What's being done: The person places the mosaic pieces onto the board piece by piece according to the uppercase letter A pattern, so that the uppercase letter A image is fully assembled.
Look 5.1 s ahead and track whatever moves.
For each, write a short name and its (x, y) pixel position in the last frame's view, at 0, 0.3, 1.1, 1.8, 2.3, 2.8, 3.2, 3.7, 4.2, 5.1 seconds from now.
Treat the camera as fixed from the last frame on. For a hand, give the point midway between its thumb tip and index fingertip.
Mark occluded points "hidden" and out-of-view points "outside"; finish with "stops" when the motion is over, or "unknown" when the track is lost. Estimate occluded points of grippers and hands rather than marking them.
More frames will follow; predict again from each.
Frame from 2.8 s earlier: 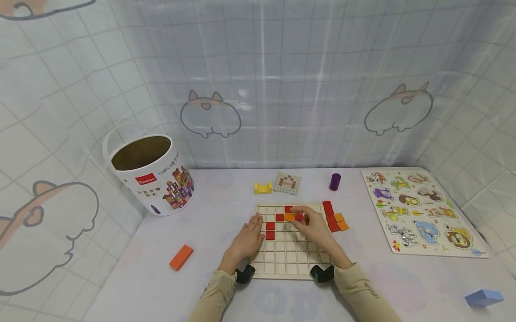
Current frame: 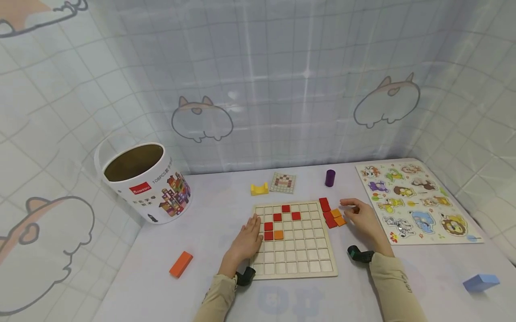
orange square mosaic tile: (336, 213) (336, 213) (336, 214) (338, 212) (328, 209) (294, 225) (289, 233) stops
right hand: (338, 208) (335, 212) (335, 214) (336, 212) (326, 209) (291, 226) (285, 233) (284, 235) (288, 230) (338, 215)

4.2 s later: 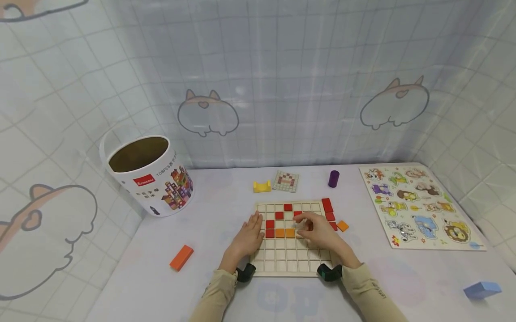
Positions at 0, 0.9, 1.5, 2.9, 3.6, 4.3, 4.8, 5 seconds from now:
orange square mosaic tile: (343, 225) (343, 225) (343, 227) (341, 225) (335, 219) (319, 221) (305, 228) (303, 230)
right hand: (290, 228) (341, 216) (338, 225) (337, 225) (332, 220) (316, 223) (301, 230) (298, 232)

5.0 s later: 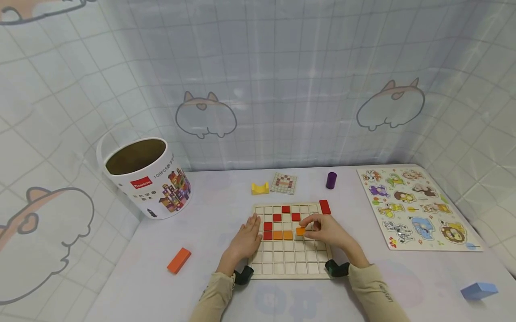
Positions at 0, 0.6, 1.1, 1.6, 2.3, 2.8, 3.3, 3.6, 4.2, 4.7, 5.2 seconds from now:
red square mosaic tile: (330, 228) (330, 228) (330, 228) (330, 228) (330, 228) (329, 228) (329, 225) (329, 220) (317, 221) (298, 226) (284, 235)
right hand: (296, 233) (293, 237) (292, 237) (307, 223) (328, 227) (327, 230) (327, 227) (326, 223) (314, 222) (295, 229) (280, 236)

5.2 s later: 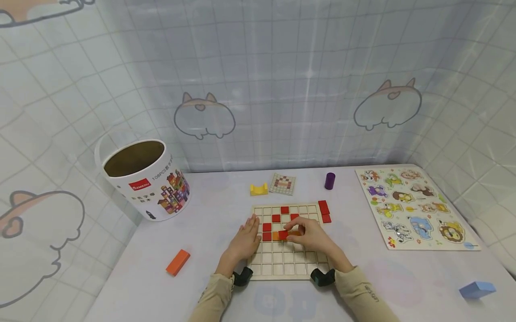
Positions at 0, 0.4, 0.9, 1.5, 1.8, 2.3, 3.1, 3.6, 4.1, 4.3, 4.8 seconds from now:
red square mosaic tile: (283, 235) (273, 246) (267, 246) stops
right hand: (279, 237) (268, 247) (262, 248) (260, 246) (264, 238) (295, 211) (328, 201) (323, 203) stops

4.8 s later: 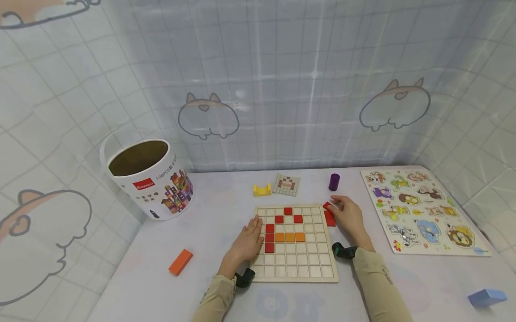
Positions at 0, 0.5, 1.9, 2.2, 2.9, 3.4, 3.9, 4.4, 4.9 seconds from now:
red square mosaic tile: (327, 206) (327, 206) (327, 199) (320, 198) (309, 224) stops
right hand: (326, 203) (328, 203) (325, 199) (318, 200) (303, 226) (302, 227) (312, 219) (332, 215) (330, 216)

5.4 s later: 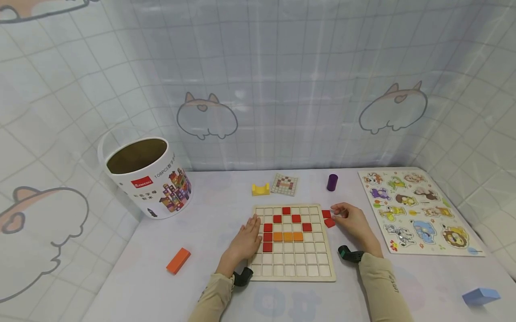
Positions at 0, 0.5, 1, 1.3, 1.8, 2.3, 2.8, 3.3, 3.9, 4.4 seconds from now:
red square mosaic tile: (327, 214) (326, 211) (330, 212) (334, 215) (330, 215) (323, 216) (312, 219) (309, 231) (308, 238) (307, 238)
right hand: (327, 214) (322, 212) (327, 213) (330, 216) (327, 216) (319, 217) (309, 221) (304, 234) (302, 239) (297, 240)

